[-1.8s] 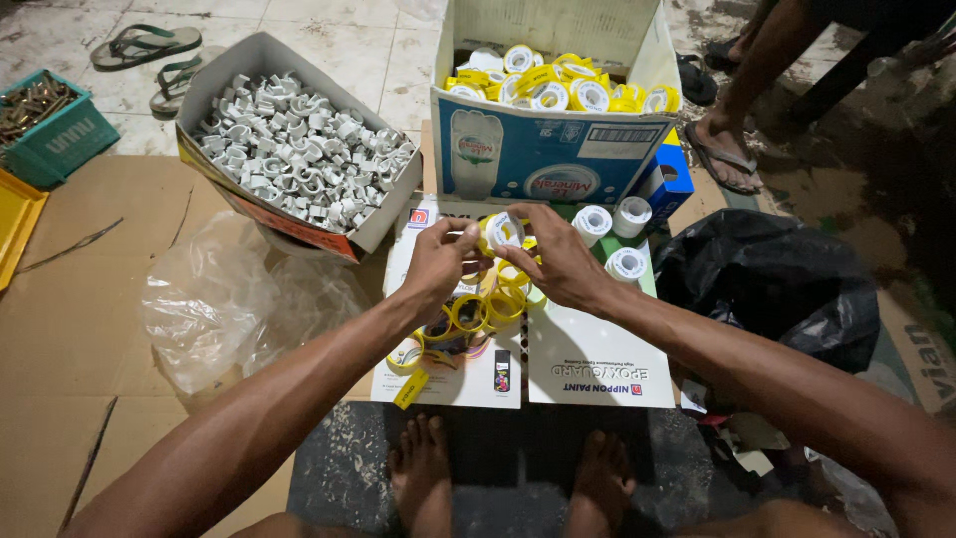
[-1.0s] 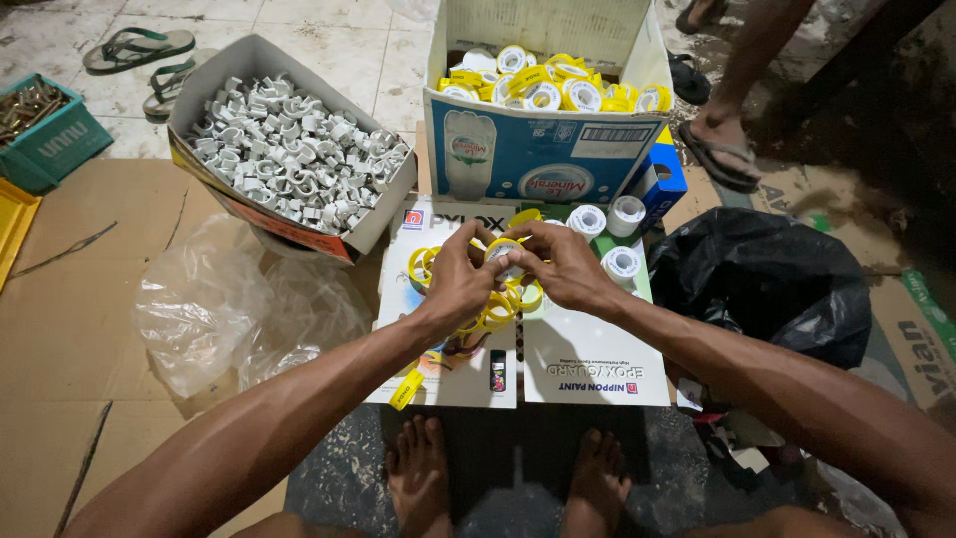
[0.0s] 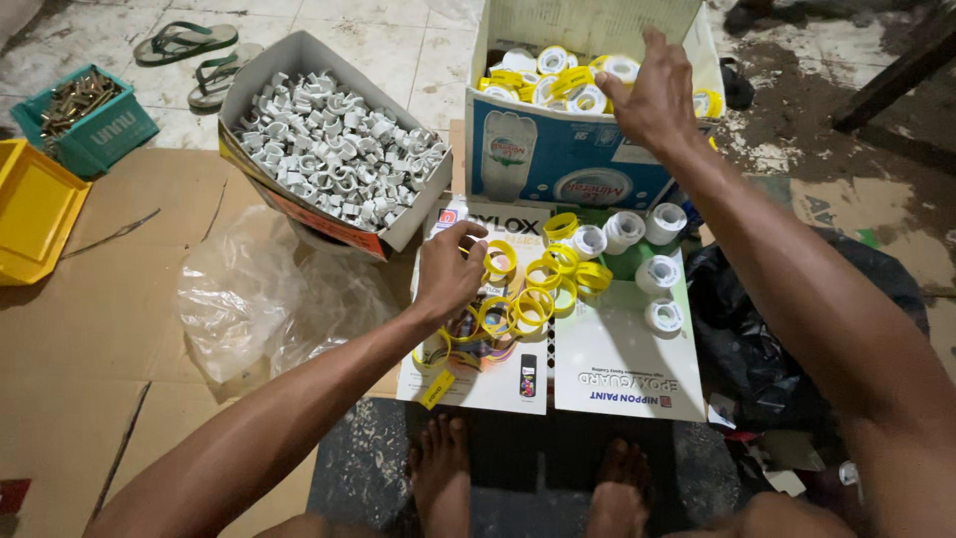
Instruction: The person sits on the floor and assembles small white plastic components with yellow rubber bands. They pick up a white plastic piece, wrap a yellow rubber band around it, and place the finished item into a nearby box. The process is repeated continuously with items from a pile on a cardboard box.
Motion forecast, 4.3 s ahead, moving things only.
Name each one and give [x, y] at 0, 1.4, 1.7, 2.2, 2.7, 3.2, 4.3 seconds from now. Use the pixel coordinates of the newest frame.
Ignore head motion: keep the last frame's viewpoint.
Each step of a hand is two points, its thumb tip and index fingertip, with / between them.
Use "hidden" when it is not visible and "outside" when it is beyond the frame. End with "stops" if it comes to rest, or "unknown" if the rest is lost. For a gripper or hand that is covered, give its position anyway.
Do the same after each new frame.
white plastic spool: [587, 241] [593, 239] [596, 239] [563, 248] [571, 249] [582, 259] [571, 249]
yellow ring band: [499, 259] [510, 255] [521, 249] [538, 255] [558, 249] [570, 256] [566, 246]
left hand: [482, 241]/[486, 237] [514, 273]/[506, 236] [527, 271]/[518, 226] [551, 270]/[548, 233] [564, 274]/[552, 228] [566, 253]/[555, 235] [562, 245]/[546, 237]
right hand: [603, 75]/[647, 28] [588, 260]/[578, 220] [591, 260]/[585, 223] [545, 263]/[558, 225] [556, 266]/[567, 226] [567, 237]/[564, 235] [558, 274]/[565, 224]

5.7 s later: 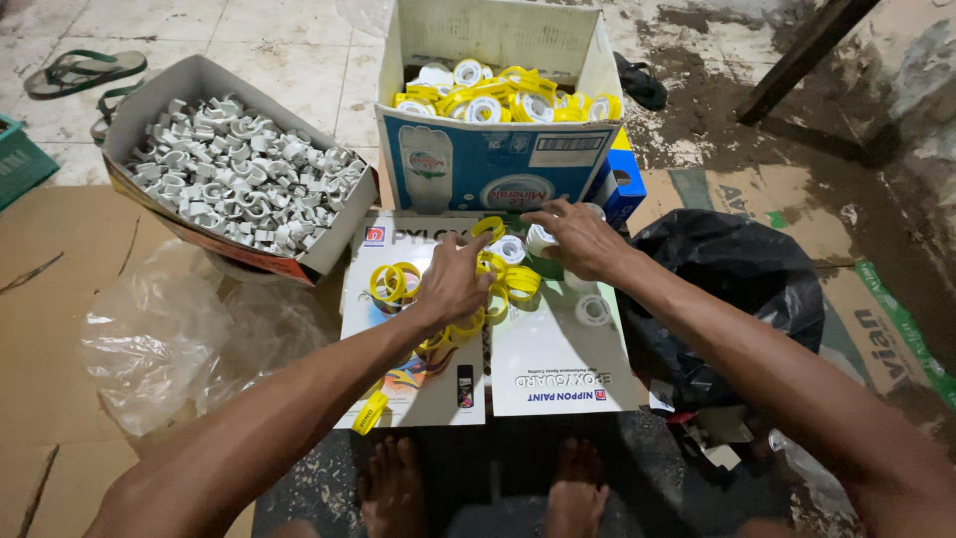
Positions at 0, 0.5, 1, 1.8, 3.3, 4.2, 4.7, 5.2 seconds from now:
white plastic spool: [542, 238] [544, 228] [492, 258] [484, 257] [494, 256] [504, 271] [505, 274] [497, 261]
yellow ring band: hidden [477, 253] [480, 261] [471, 259] [478, 261] [497, 270] [501, 273] [495, 262]
left hand: [492, 273]/[489, 238] [477, 250]/[482, 246] [507, 268]/[507, 260] [487, 262]/[491, 248] [476, 262]/[481, 247] [500, 280]/[497, 254] [505, 281]/[496, 258] [495, 259]/[482, 248]
right hand: [543, 250]/[522, 215] [535, 242]/[530, 205] [491, 273]/[494, 233] [483, 279]/[482, 237] [488, 277]/[491, 229] [505, 262]/[502, 249] [508, 261]/[505, 249] [486, 287]/[484, 232]

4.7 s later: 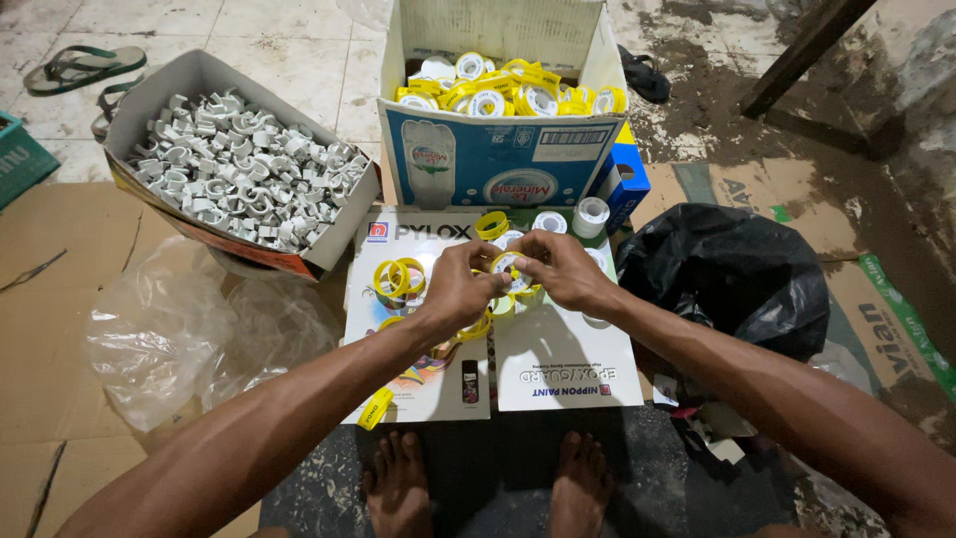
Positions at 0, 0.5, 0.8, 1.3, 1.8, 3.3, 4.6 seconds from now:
white plastic spool: [511, 272] [503, 259] [550, 125] hidden hidden hidden hidden
yellow ring band: [506, 271] [500, 260] [547, 131] hidden hidden hidden hidden
white plastic spool: [550, 226] [550, 226] [550, 226] [550, 226] [547, 230] [509, 271] [517, 185]
yellow ring band: hidden hidden [523, 273] [523, 273] [525, 276] [498, 271] [519, 188]
left hand: [510, 279]/[502, 256] [500, 256]/[487, 246] [483, 243]/[477, 249] [477, 275]/[478, 270] [515, 290]/[526, 260] [512, 279]/[502, 256] [482, 257]/[476, 247]
right hand: [513, 259]/[510, 246] [492, 285]/[489, 230] [527, 140]/[558, 109] [542, 186]/[545, 175] [555, 244]/[539, 207] [512, 285]/[506, 237] [507, 212]/[520, 164]

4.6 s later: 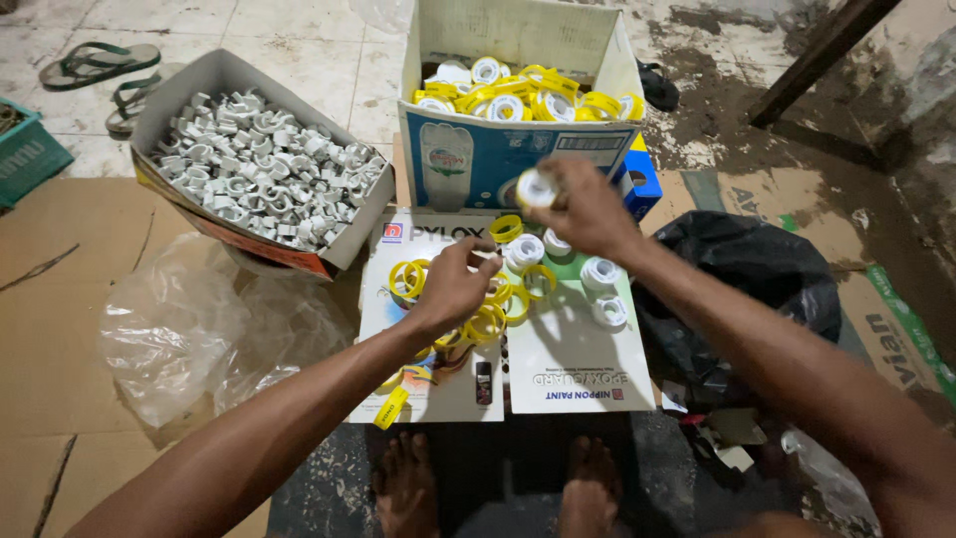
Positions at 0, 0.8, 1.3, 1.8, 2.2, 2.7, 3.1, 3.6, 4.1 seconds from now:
white plastic spool: [600, 273] [600, 273] [604, 271] [544, 277] [537, 281] [538, 294] [532, 256] [585, 76] hidden
yellow ring band: hidden hidden [500, 292] [521, 280] [526, 279] [533, 288] [531, 259] [587, 80] hidden
left hand: [501, 259]/[494, 249] [492, 319]/[479, 287] [523, 315]/[495, 291] [512, 261]/[526, 260] [540, 289]/[537, 270] [547, 294]/[543, 273] [536, 266]/[510, 247] [489, 290]/[483, 281] [491, 346]/[487, 296]
right hand: [526, 215]/[540, 168] [555, 204]/[561, 187] [598, 283]/[598, 260] [541, 296]/[551, 254] [535, 299]/[534, 246] [543, 279]/[537, 259] [544, 243]/[540, 224] [609, 82]/[615, 84] [594, 314]/[610, 292]

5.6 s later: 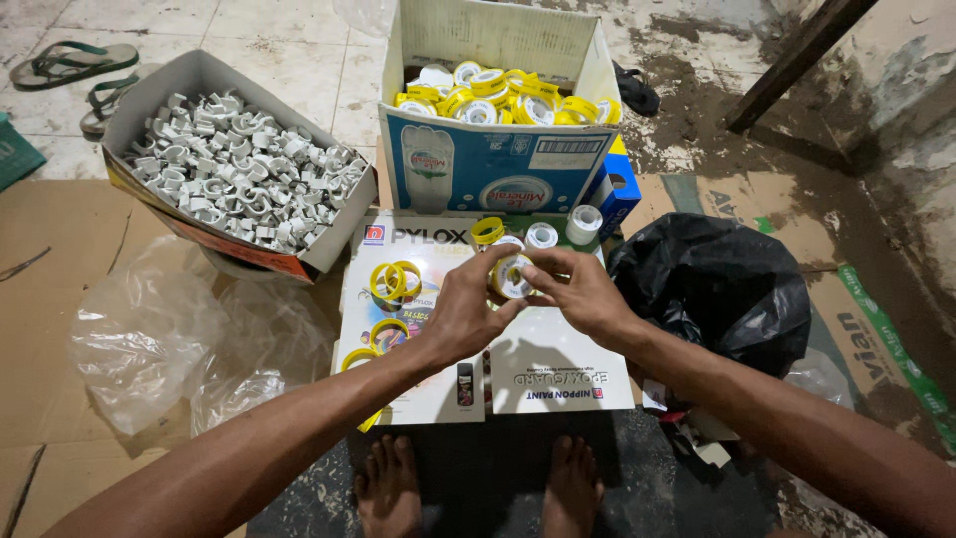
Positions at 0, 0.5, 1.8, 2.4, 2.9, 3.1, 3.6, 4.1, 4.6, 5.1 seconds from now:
white plastic spool: hidden hidden [579, 274] [541, 263] [501, 274] [502, 272] [503, 287] [533, 230] hidden hidden
yellow ring band: hidden hidden [459, 313] [471, 285] [488, 274] [490, 273] [501, 281] [530, 226] [575, 94] hidden
left hand: [522, 299]/[519, 242] [522, 305]/[517, 278] [462, 337]/[458, 297] [481, 304]/[470, 256] [497, 303]/[495, 242] [507, 296]/[499, 240] [508, 296]/[500, 277] [481, 268]/[468, 265] [472, 297]/[475, 264] [482, 316]/[485, 292]
right hand: [517, 265]/[515, 252] [518, 280]/[522, 270] [574, 282]/[582, 263] [532, 277]/[544, 249] [485, 293]/[505, 248] [500, 266]/[498, 256] [504, 284]/[505, 269] [532, 221]/[538, 211] [591, 89]/[592, 95] [567, 261]/[578, 247]

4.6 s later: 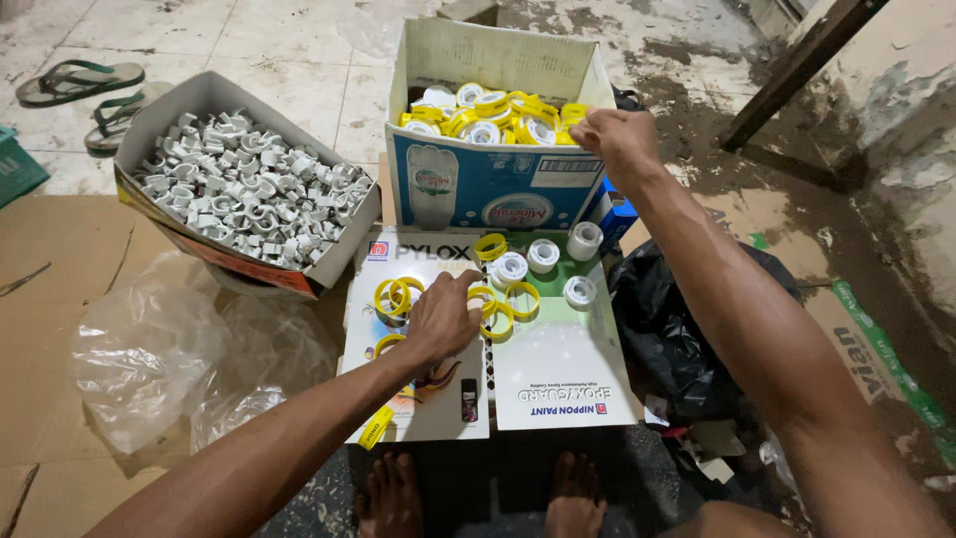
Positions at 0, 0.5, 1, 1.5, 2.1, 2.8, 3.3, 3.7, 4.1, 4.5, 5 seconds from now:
white plastic spool: [580, 291] [580, 291] [567, 298] [518, 287] [512, 292] [487, 233] [459, 101] hidden hidden hidden hidden
yellow ring band: hidden [486, 305] [493, 310] [500, 291] [507, 288] [486, 240] [458, 108] hidden hidden hidden hidden
yellow ring band: [496, 320] [496, 320] [496, 320] [496, 320] [496, 320] [496, 320] [496, 320] [496, 320] [511, 331] [488, 322] [477, 321]
left hand: [476, 312]/[479, 280] [486, 331]/[489, 308] [491, 331]/[492, 324] [499, 281]/[502, 271] [510, 287]/[514, 271] [472, 301]/[473, 303] [493, 345]/[493, 294] [502, 358]/[487, 299] [513, 358]/[499, 309] [486, 341]/[477, 308] [477, 340]/[468, 306]
right hand: [591, 111]/[591, 117] [569, 277]/[579, 263] [556, 312]/[561, 278] [511, 305]/[519, 266] [515, 289]/[512, 272] [500, 232]/[502, 226] [465, 115]/[487, 98] [500, 187]/[499, 176] [535, 318]/[528, 301] [547, 314]/[538, 311] [513, 279]/[518, 263]

